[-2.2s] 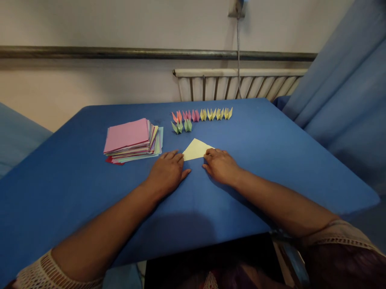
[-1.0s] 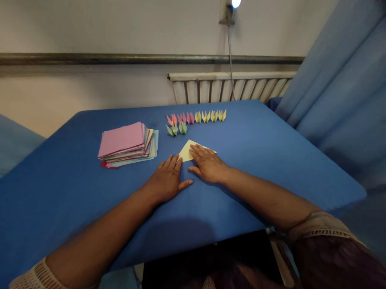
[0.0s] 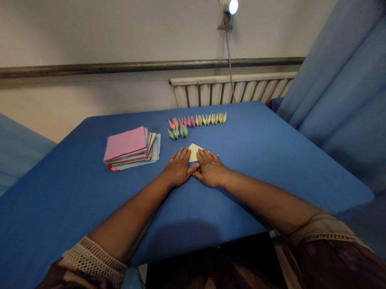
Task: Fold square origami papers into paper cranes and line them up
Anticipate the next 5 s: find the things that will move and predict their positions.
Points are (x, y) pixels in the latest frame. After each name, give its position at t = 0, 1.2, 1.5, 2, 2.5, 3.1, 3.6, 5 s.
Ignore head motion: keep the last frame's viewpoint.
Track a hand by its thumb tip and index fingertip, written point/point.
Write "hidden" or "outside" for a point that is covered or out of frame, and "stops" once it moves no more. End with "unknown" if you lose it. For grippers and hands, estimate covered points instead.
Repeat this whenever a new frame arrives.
pale yellow origami paper: (194, 153) (191, 153) (194, 153) (195, 154) (192, 156) (197, 153) (201, 158) (194, 150)
left hand: (199, 165)/(192, 151) (210, 174)/(203, 153) (202, 172)/(190, 156) (191, 159)/(189, 148) (187, 158)/(192, 146) (183, 156)/(182, 156) (190, 166)/(197, 158) (193, 158)/(190, 144)
right hand: (192, 171)/(197, 154) (201, 155)/(201, 145) (199, 155)/(202, 145) (201, 155)/(203, 152) (195, 157)/(196, 158) (204, 146)/(207, 133) (209, 150)/(203, 142) (192, 174)/(188, 157)

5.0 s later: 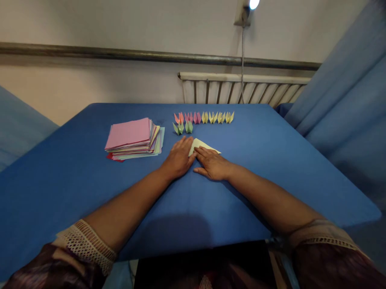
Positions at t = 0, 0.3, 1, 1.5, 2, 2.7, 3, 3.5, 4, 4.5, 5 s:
left hand: (195, 155)/(194, 140) (208, 170)/(202, 150) (192, 154)/(190, 151) (193, 154)/(185, 137) (195, 150)/(192, 151) (189, 148)/(190, 142) (197, 147)/(195, 134) (202, 175)/(191, 155) (198, 177)/(188, 159) (203, 171)/(198, 153) (202, 176)/(197, 155)
right hand: (193, 172)/(191, 153) (198, 172)/(192, 152) (204, 154)/(210, 149) (204, 154)/(204, 144) (203, 146)/(203, 148) (191, 165)/(194, 148) (193, 165)/(193, 149) (193, 164)/(197, 148) (193, 169)/(192, 155) (195, 169)/(194, 155) (213, 152)/(215, 147)

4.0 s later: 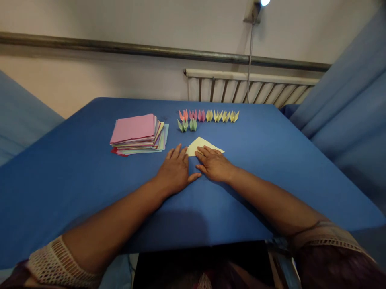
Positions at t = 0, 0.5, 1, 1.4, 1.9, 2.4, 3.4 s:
left hand: (201, 175)/(191, 157) (206, 169)/(201, 151) (205, 174)/(200, 153) (204, 175)/(197, 153) (217, 154)/(209, 139) (197, 151)/(189, 135) (195, 141)/(193, 137)
right hand: (196, 166)/(195, 153) (198, 167)/(197, 152) (217, 151)/(219, 145) (197, 151)/(201, 140) (200, 153)/(203, 139) (205, 153)/(209, 143) (212, 144)/(215, 130)

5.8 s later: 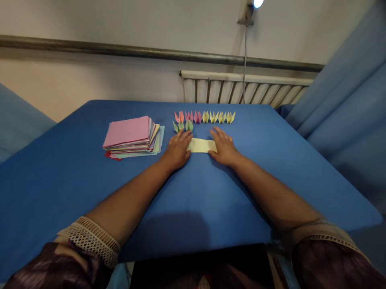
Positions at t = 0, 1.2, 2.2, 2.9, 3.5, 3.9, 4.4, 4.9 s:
left hand: (192, 152)/(194, 137) (193, 150)/(189, 152) (192, 147)/(184, 131) (191, 140)/(187, 140) (191, 139)/(186, 140) (190, 140)/(185, 141) (190, 139)/(185, 142) (189, 149)/(184, 152)
right hand: (209, 153)/(208, 136) (206, 148)/(213, 142) (209, 147)/(213, 145) (210, 140)/(212, 142) (210, 141)/(213, 142) (211, 141)/(214, 142) (211, 141)/(214, 143) (210, 147)/(206, 141)

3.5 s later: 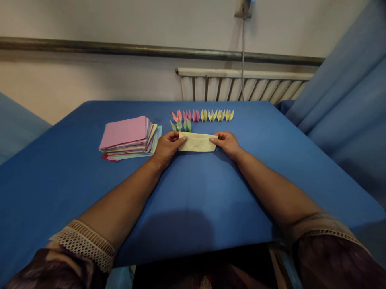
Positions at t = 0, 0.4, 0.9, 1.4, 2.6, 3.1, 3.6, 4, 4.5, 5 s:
pale yellow origami paper: (197, 142) (197, 143) (198, 145) (197, 150) stops
left hand: (189, 139)/(185, 139) (189, 139)/(183, 141) (188, 139)/(184, 142) (188, 148)/(183, 151) (195, 166)/(188, 149) (205, 180)/(201, 156) (206, 182)/(204, 157) (194, 179)/(181, 158) (199, 166)/(202, 160) (193, 161)/(196, 144)
right hand: (209, 140)/(212, 141) (209, 139)/(213, 141) (209, 140)/(213, 142) (209, 145)/(205, 140) (198, 174)/(196, 155) (211, 171)/(208, 160) (204, 170)/(201, 156) (204, 172)/(204, 157) (213, 152)/(214, 149) (212, 152)/(212, 151)

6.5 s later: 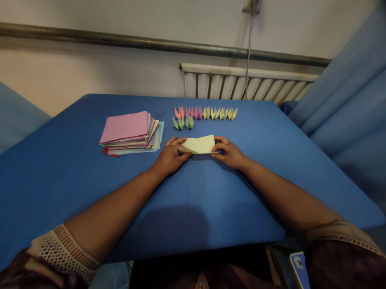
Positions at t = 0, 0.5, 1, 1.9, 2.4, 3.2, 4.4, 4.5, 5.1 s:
left hand: (190, 154)/(190, 152) (191, 153)/(185, 157) (201, 169)/(207, 155) (201, 173)/(205, 154) (201, 173)/(207, 157) (188, 140)/(188, 137) (188, 143)/(183, 147) stops
right hand: (213, 155)/(210, 152) (212, 147)/(218, 151) (212, 148)/(214, 139) (206, 152)/(216, 145) (208, 151)/(216, 145) (211, 144)/(213, 139) (211, 141)/(212, 142) (212, 141)/(213, 143) (212, 140)/(218, 145)

